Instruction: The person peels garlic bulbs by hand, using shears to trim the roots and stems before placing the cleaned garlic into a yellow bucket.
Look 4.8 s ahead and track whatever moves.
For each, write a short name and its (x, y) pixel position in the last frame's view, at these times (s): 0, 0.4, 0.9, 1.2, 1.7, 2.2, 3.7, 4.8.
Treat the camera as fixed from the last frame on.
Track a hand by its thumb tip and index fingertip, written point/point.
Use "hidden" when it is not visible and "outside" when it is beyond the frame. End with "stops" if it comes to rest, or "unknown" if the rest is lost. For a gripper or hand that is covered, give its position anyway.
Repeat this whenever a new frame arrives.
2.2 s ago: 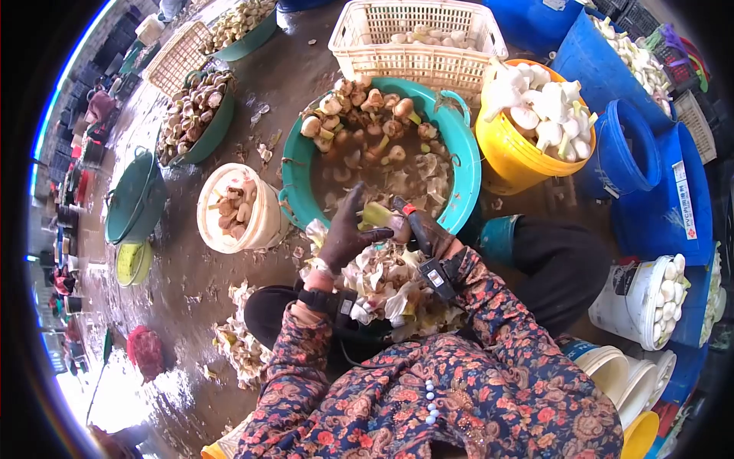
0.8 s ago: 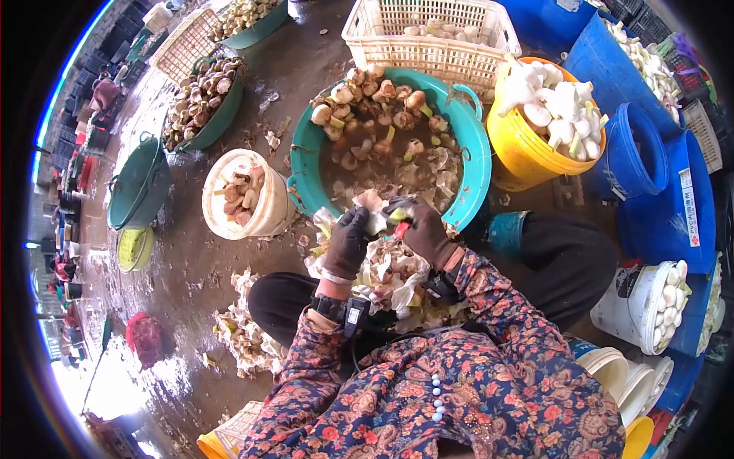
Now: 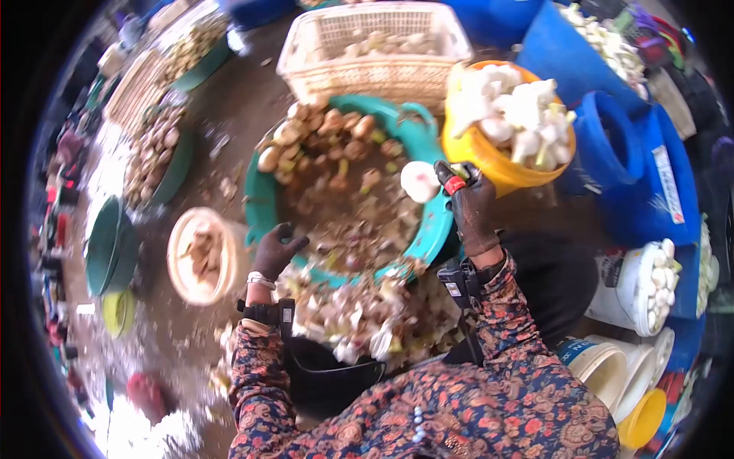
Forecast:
red and black cutting tool: (452, 182) (524, 84) (408, 205) (417, 218) (386, 240) (398, 248) (402, 243) (409, 239)
garlic bulb: (420, 181) (504, 72) hidden hidden hidden hidden hidden hidden
garlic bulb: hidden hidden hidden hidden (375, 244) (378, 260) (377, 253) (391, 246)
left hand: (306, 241)/(291, 228) (354, 183)/(336, 178) (353, 210)/(341, 204) (388, 211)/(384, 207) (389, 257)/(374, 235) (386, 275)/(364, 243) (341, 300)/(347, 290) (304, 304)/(286, 286)
right hand: (442, 167)/(448, 167) (524, 71)/(530, 68) (401, 199)/(410, 204) (407, 211)/(413, 223) (381, 231)/(390, 236) (391, 236)/(373, 251) (392, 235)/(390, 235) (398, 237)/(379, 241)

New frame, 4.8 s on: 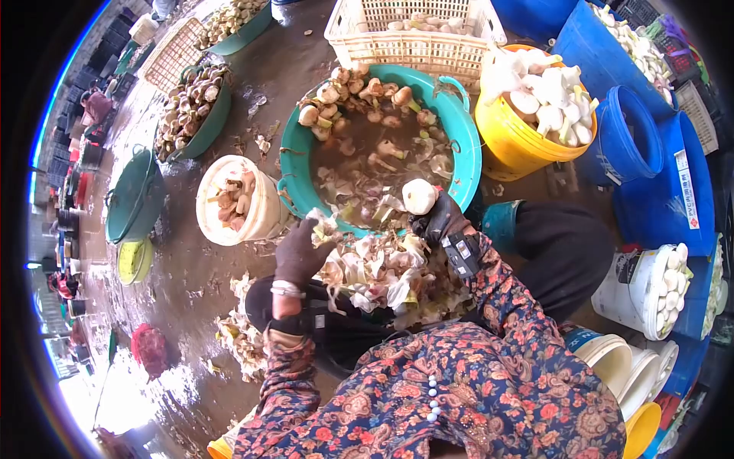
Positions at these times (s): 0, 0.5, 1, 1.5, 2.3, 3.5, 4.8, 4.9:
red and black cutting tool: (437, 192) (436, 159) (437, 133) (410, 181) (409, 210) (406, 197) (428, 180) (420, 186)
garlic bulb: (419, 196) (416, 164) hidden hidden hidden hidden hidden hidden
garlic bulb: hidden hidden (398, 153) (386, 183) (390, 210) (388, 205) (400, 193) (392, 198)
left hand: (329, 240)/(314, 222) (382, 172)/(371, 150) (408, 156)/(402, 155) (399, 191)/(391, 181) (365, 196)/(375, 197) (398, 215)/(382, 187) (366, 249)/(361, 239) (370, 214)/(367, 205)
right hand: (426, 189)/(408, 191) (429, 150)/(430, 154) (428, 125)/(437, 138) (400, 172)/(403, 182) (393, 205)/(386, 199) (395, 192)/(400, 197) (423, 178)/(409, 172) (415, 183)/(402, 174)

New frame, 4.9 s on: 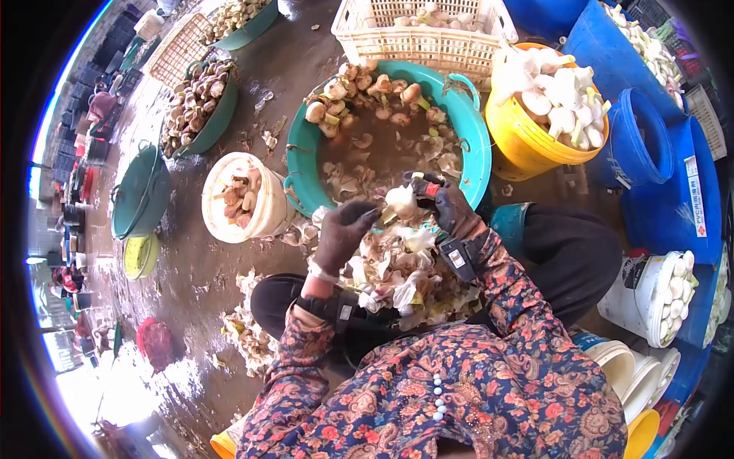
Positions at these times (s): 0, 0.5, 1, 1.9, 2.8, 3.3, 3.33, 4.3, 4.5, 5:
red and black cutting tool: (429, 188) (429, 187) (427, 190) (423, 166) (416, 191) (419, 222) (420, 221) (431, 185) (439, 181) (414, 198)
garlic bulb: hidden hidden hidden (406, 167) (398, 200) (398, 207) (398, 207) (401, 193) (412, 190) (404, 205)
left hand: (377, 216)/(374, 207) (402, 237)/(398, 233) (368, 200)/(355, 201) (418, 172)/(406, 154) (395, 195)/(375, 162) (381, 200)/(386, 197) (382, 204)/(385, 197) (325, 211)/(344, 203) (363, 248)/(358, 237) (400, 221)/(396, 213)
right hand: (424, 185)/(411, 175) (417, 184)/(410, 184) (419, 182)/(407, 185) (416, 158)/(426, 169) (404, 182)/(395, 192) (402, 228)/(390, 193) (403, 227)/(390, 191) (425, 180)/(417, 183) (432, 171)/(431, 183) (402, 192)/(409, 193)

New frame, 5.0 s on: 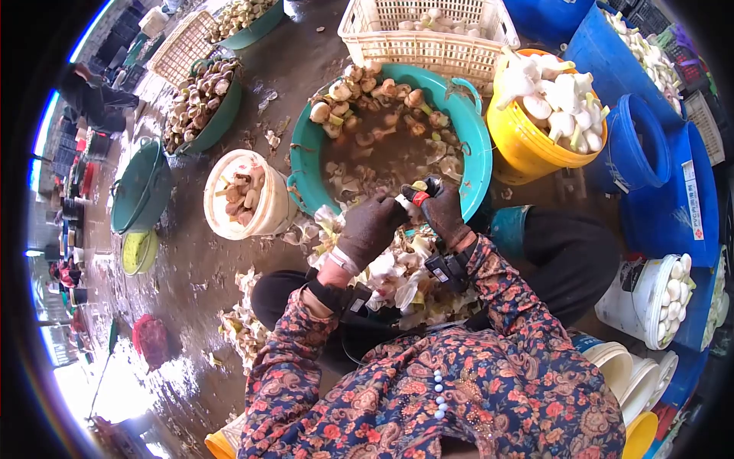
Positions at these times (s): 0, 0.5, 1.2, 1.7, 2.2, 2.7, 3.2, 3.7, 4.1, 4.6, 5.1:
red and black cutting tool: (417, 197) (421, 193) (437, 190) (439, 206) (565, 69) (579, 48) (422, 159) (437, 183) (430, 201) (441, 231) (441, 191)
garlic bulb: (407, 204) (412, 210) (408, 190) (411, 197) (552, 59) (571, 63) stops
garlic bulb: hidden hidden hidden hidden hidden hidden (407, 164) (401, 180) (420, 216) (408, 217) (420, 207)
left hand: (403, 219)/(400, 211) (395, 210)/(393, 198) (409, 209)/(396, 204) (365, 215)/(348, 222) (380, 180)/(365, 163) (381, 137)/(372, 123) (425, 171)/(415, 155) (409, 196)/(407, 180) (412, 225)/(415, 208) (398, 230)/(397, 210) (387, 226)/(392, 226)
right hand: (406, 190)/(413, 192) (408, 185)/(413, 181) (420, 187)/(406, 186) (427, 193)/(407, 196) (560, 61)/(568, 62) (571, 39)/(576, 41) (416, 155)/(430, 161) (423, 171)/(415, 191) (422, 195)/(419, 216) (422, 233)/(406, 206) (433, 182)/(429, 193)

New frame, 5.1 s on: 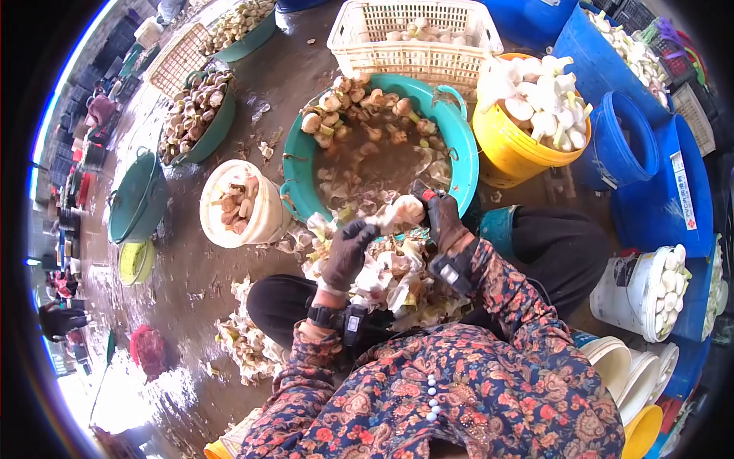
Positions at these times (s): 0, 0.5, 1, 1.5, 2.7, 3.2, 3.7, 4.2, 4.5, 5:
red and black cutting tool: (427, 194) (420, 187) (441, 106) (404, 164) (402, 210) (417, 210) (401, 219) (397, 229) (423, 188) (402, 213)
garlic bulb: hidden hidden hidden (393, 166) (392, 218) (398, 220) (393, 231) (389, 214) (403, 197) (384, 221)
left hand: (375, 228)/(380, 228) (344, 232)/(327, 229) (377, 134)/(367, 141) (404, 173)/(394, 154) (402, 229)/(392, 210) (406, 236)/(392, 202) (391, 237)/(390, 230) (374, 232)/(372, 209) (390, 267)/(387, 256) (394, 225)/(375, 195)
right hand: (419, 185)/(415, 196) (413, 180)/(402, 186) (438, 95)/(417, 106) (398, 156)/(408, 164) (398, 201)/(409, 200) (407, 195)/(387, 209) (390, 218)/(397, 223) (390, 221)/(382, 205) (411, 179)/(409, 184) (393, 208)/(400, 206)

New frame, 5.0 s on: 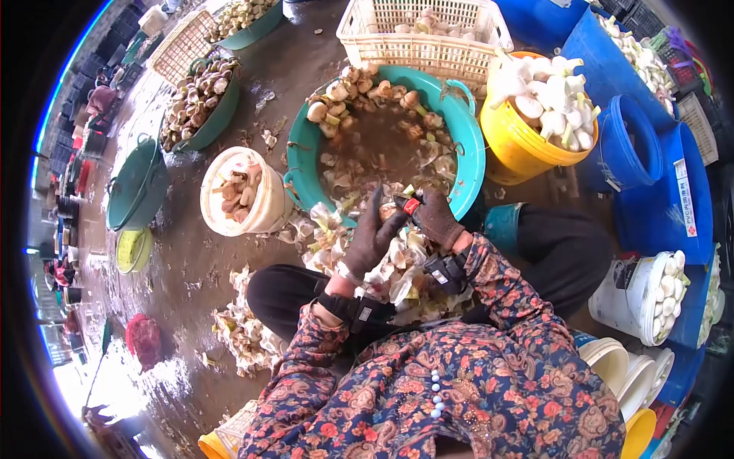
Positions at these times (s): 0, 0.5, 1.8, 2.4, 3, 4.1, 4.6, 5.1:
red and black cutting tool: (409, 205) (406, 203) (409, 196) (409, 194) (414, 140) (421, 190) (410, 206) (416, 204)
garlic bulb: (317, 111) (317, 111) (317, 111) (317, 111) (318, 103) (397, 197) (407, 225) (385, 228)
left hand: (402, 217)/(383, 186) (393, 235)/(384, 211) (399, 218)/(395, 215) (379, 219)/(361, 209) (324, 121)/(327, 101) (404, 210)/(387, 180) (398, 234)/(392, 225) (380, 237)/(372, 206)
right hand: (401, 200)/(408, 198) (401, 197)/(398, 188) (401, 191)/(394, 185) (402, 187)/(387, 195) (411, 126)/(396, 139) (418, 176)/(388, 196) (402, 219)/(397, 225) (400, 212)/(394, 207)

